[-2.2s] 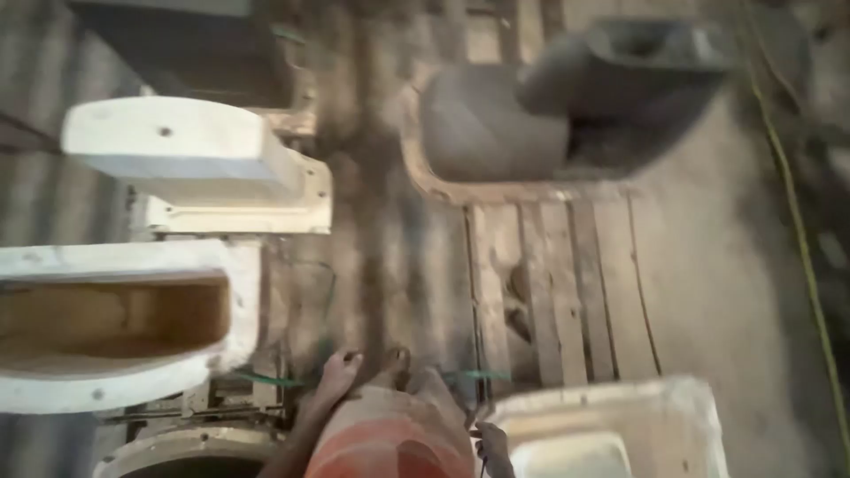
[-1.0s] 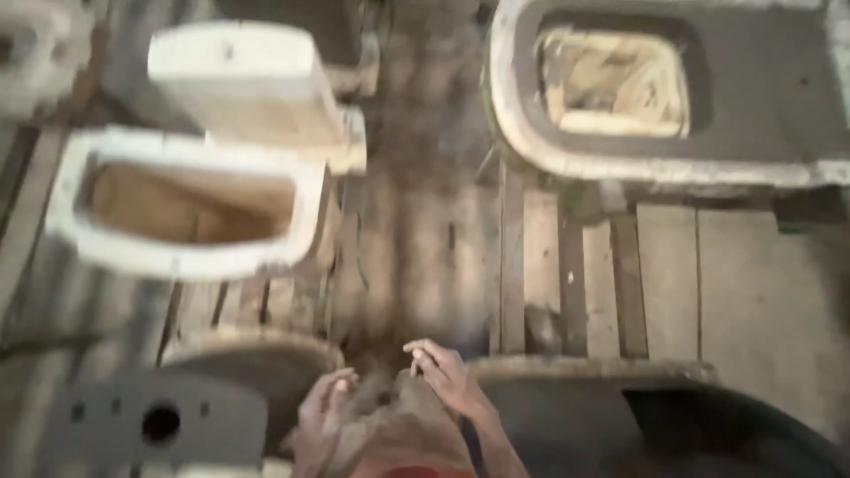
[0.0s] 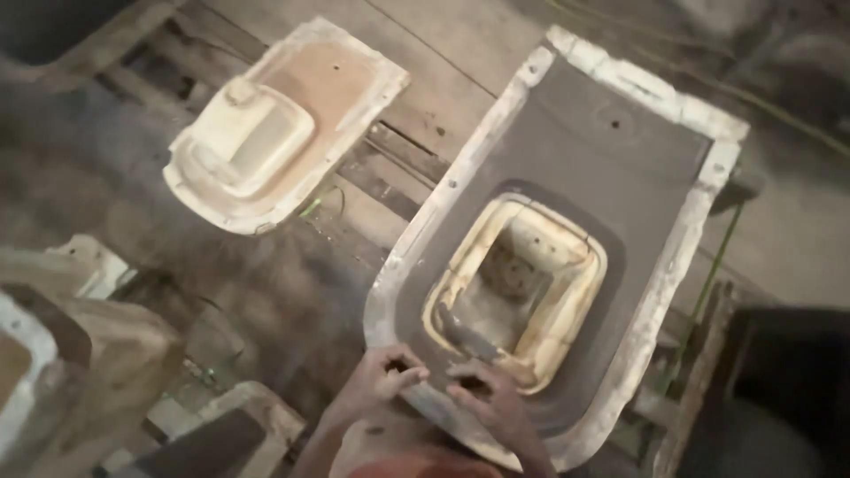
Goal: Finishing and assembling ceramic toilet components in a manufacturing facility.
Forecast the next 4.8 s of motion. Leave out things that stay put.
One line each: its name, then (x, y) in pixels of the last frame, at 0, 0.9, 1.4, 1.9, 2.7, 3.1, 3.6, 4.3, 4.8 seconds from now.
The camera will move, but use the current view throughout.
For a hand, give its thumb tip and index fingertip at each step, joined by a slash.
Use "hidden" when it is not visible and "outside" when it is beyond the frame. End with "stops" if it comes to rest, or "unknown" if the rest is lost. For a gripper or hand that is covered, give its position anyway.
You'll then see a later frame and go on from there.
small trimming knife: (462, 382) (447, 189) (557, 77) (569, 53) (568, 58) (562, 66) (551, 83) (559, 82) (567, 56)
left hand: (424, 361)/(421, 361) (442, 160)/(434, 168) (493, 120)/(486, 103) (499, 117)/(491, 98) stops
right hand: (451, 390)/(452, 376) (448, 198)/(445, 198) (550, 81)/(560, 77) (563, 57)/(570, 51) (563, 58)/(567, 56) (559, 65)/(562, 66) (548, 82)/(550, 83) (551, 86)/(560, 81) (562, 56)/(569, 53)

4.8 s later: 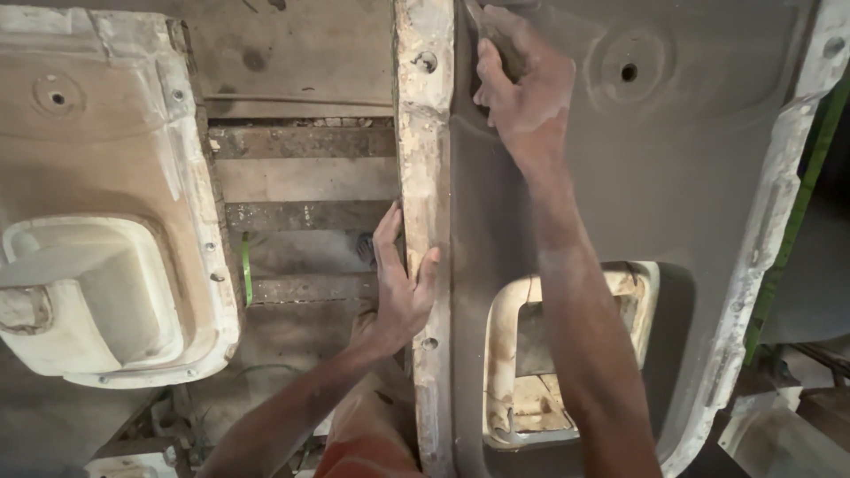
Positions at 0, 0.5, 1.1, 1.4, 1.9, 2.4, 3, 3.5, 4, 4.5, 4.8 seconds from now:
small trimming knife: (489, 32) (491, 53) (497, 93) (477, 131) (470, 149) (467, 163) (467, 184) (473, 227) (475, 278) (474, 324) (474, 349)
right hand: (482, 46)/(487, 11) (482, 76)/(489, 37) (492, 112)/(498, 79) (473, 143)/(479, 114) (467, 162)/(473, 131) (465, 175)/(468, 145) (467, 198)/(468, 172) (472, 239)/(472, 214) (472, 287)/(470, 258) (471, 331)/(470, 302) (470, 357)/(469, 329)

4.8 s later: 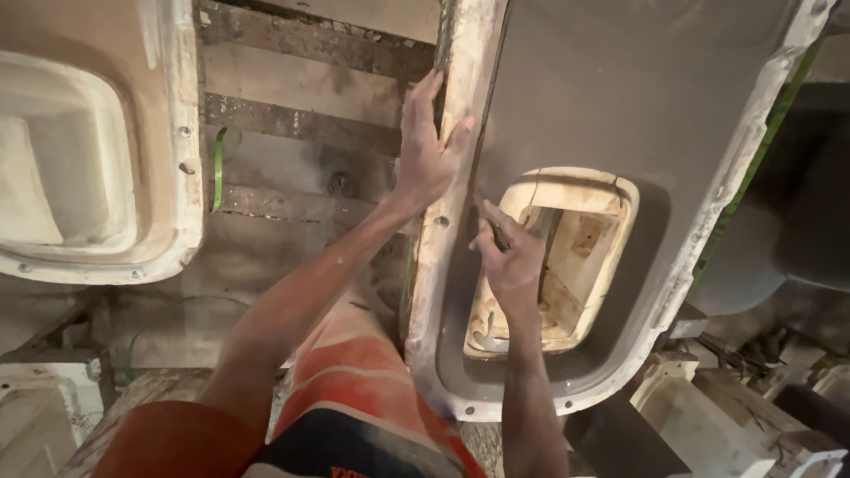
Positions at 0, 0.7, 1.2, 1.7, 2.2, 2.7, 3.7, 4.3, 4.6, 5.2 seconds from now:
small trimming knife: (487, 220) (473, 274) (467, 314) (463, 348) (460, 376) (466, 401) (496, 409) (497, 387) (459, 308) (539, 18)
left hand: (468, 121)/(437, 75) (408, 127)/(410, 99) (337, 244)/(334, 240) (319, 253)/(319, 249) (332, 288)/(335, 285) (337, 316)/(343, 310) (448, 415)/(432, 401) (438, 389)/(435, 361) (426, 277)/(436, 278) (470, 117)/(433, 67)
right hand: (483, 226)/(485, 202) (467, 283)/(471, 260) (461, 321)/(463, 299) (457, 354)/(458, 333) (456, 384)/(455, 363) (465, 407)/(459, 386) (495, 415)/(496, 398) (499, 401)/(500, 382) (463, 325)/(463, 318) (535, 27)/(535, 17)

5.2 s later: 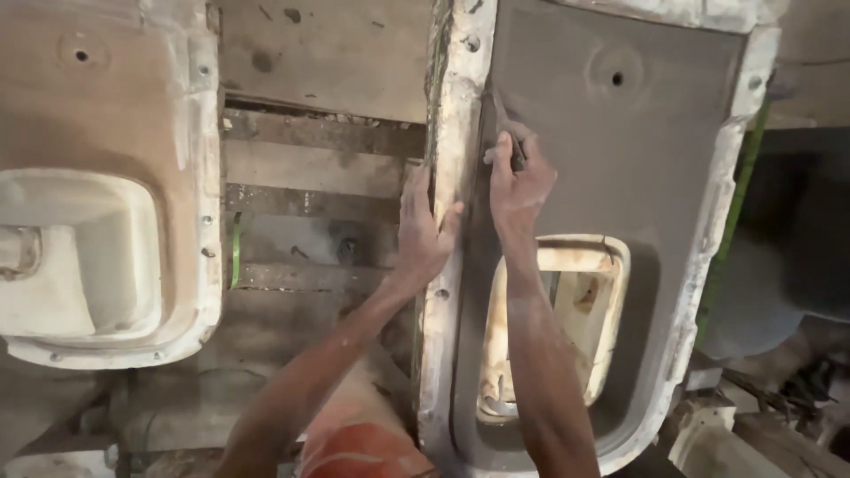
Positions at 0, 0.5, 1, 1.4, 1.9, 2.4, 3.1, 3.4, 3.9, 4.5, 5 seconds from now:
small trimming knife: (506, 126) (502, 126) (474, 183) (505, 142) (499, 166) (499, 181) (495, 211) (492, 223) (479, 262) (487, 309) (464, 387)
left hand: (457, 205)/(421, 167) (458, 204)/(424, 164) (437, 173)/(395, 128) (475, 108)/(471, 84) (476, 98)/(458, 73) (441, 117)/(441, 103) (424, 97)/(418, 89) (415, 134)/(413, 130) (408, 136)/(409, 133) (451, 183)/(450, 163) (455, 257)/(449, 244)
right hand: (503, 134)/(503, 125) (506, 138)/(504, 134) (487, 186)/(478, 176) (502, 153)/(500, 145) (499, 176)/(499, 167) (496, 188)/(496, 179) (489, 218)/(489, 210) (490, 226)/(490, 222) (478, 272)/(478, 273) (476, 320)/(474, 312) (470, 396)/(469, 381)

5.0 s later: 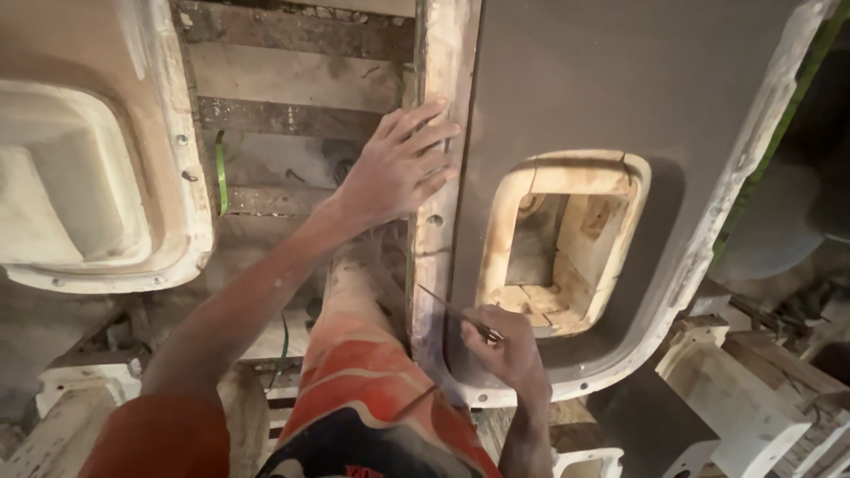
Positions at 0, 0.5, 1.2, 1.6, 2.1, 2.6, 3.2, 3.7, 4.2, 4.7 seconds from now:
small trimming knife: (461, 316) (476, 316) (476, 324) (480, 342) (552, 364) (624, 377) (520, 423) (473, 418) (471, 408) (471, 405)
left hand: (452, 176)/(445, 160) (438, 224)/(425, 219) (444, 235)/(435, 229) (453, 222)/(461, 201) (418, 303)/(438, 302) (514, 436)/(519, 428) (436, 423)/(438, 407) (425, 409)/(415, 394) stops
right hand: (466, 324)/(466, 310) (474, 313)/(475, 296) (473, 330)/(477, 331) (475, 352)/(476, 337) (542, 369)/(539, 353) (625, 389)/(622, 385) (512, 434)/(504, 422) (473, 423)/(460, 408) (471, 418)/(458, 399) (474, 414)/(461, 397)

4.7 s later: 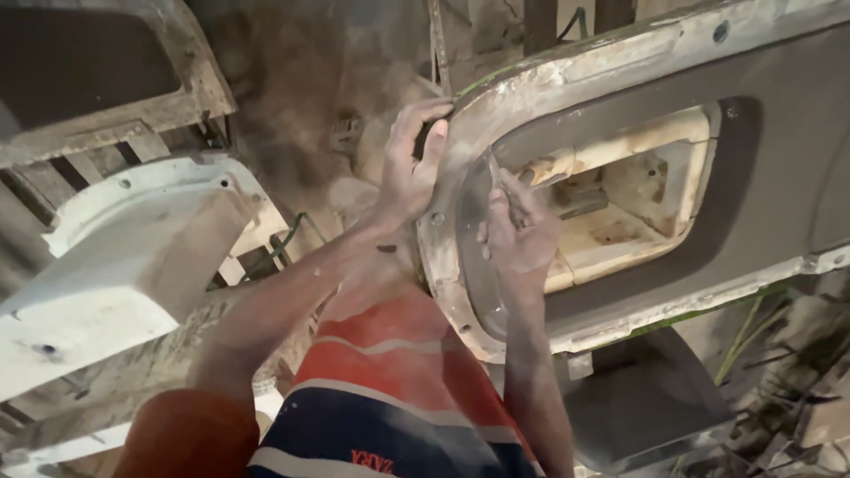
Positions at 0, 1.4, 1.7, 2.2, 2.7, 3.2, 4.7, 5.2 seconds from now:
small trimming knife: (499, 185) (475, 243) (476, 258) (481, 285) (483, 313) (503, 260) (488, 237) (466, 310)
left hand: (441, 127)/(445, 110) (410, 219)/(402, 183) (413, 237)/(401, 204) (420, 255)/(399, 221) (424, 266)/(402, 236) (439, 298)/(412, 272) (434, 133)/(444, 122) (439, 194)/(445, 176)
right hand: (494, 193)/(494, 169) (474, 257)/(466, 232) (474, 270)/(469, 247) (480, 296)/(472, 273) (481, 321)/(475, 302) (496, 272)/(500, 244) (474, 244)/(478, 212) (464, 318)/(454, 294)

